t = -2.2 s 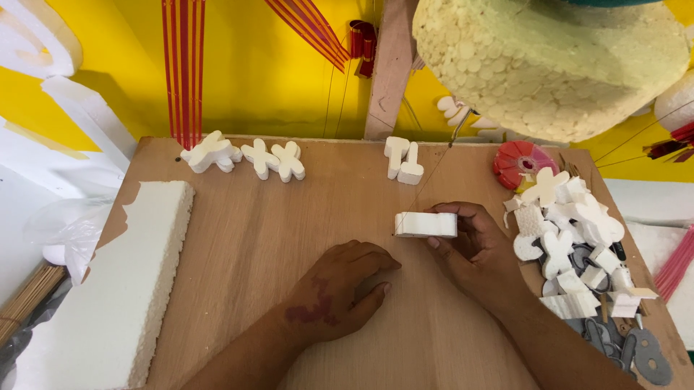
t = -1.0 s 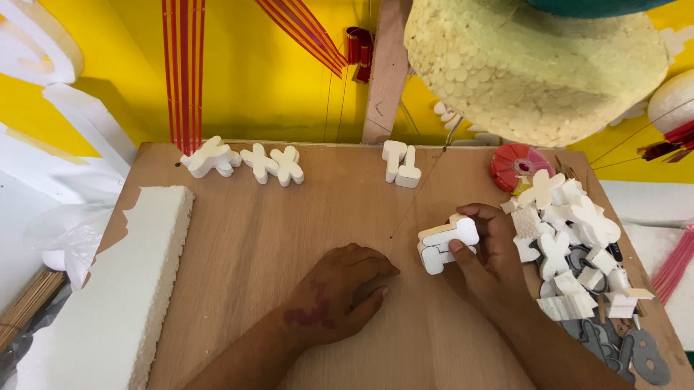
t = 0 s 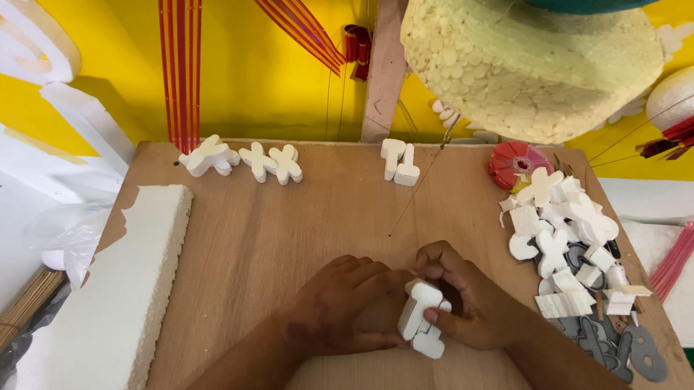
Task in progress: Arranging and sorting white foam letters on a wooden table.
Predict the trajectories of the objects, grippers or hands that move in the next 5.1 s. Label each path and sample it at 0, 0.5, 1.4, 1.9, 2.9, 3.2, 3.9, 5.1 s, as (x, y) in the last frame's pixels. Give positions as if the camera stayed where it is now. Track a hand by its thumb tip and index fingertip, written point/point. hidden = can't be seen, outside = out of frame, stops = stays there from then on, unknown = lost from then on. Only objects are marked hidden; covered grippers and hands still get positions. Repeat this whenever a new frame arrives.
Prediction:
white foam block with outlined letters: (424, 317) (414, 318) (396, 283) (393, 265) (390, 256) stops
left hand: (410, 346)/(410, 279) (405, 351)/(389, 289) (387, 313)/(382, 260) (378, 294)/(371, 244) (374, 284)/(368, 233) (374, 282)/(370, 234) stops
right hand: (422, 312)/(417, 278) (431, 293)/(420, 280) (416, 317)/(409, 265) (407, 293)/(407, 265) (406, 289)/(406, 253) (406, 287)/(406, 253) stops

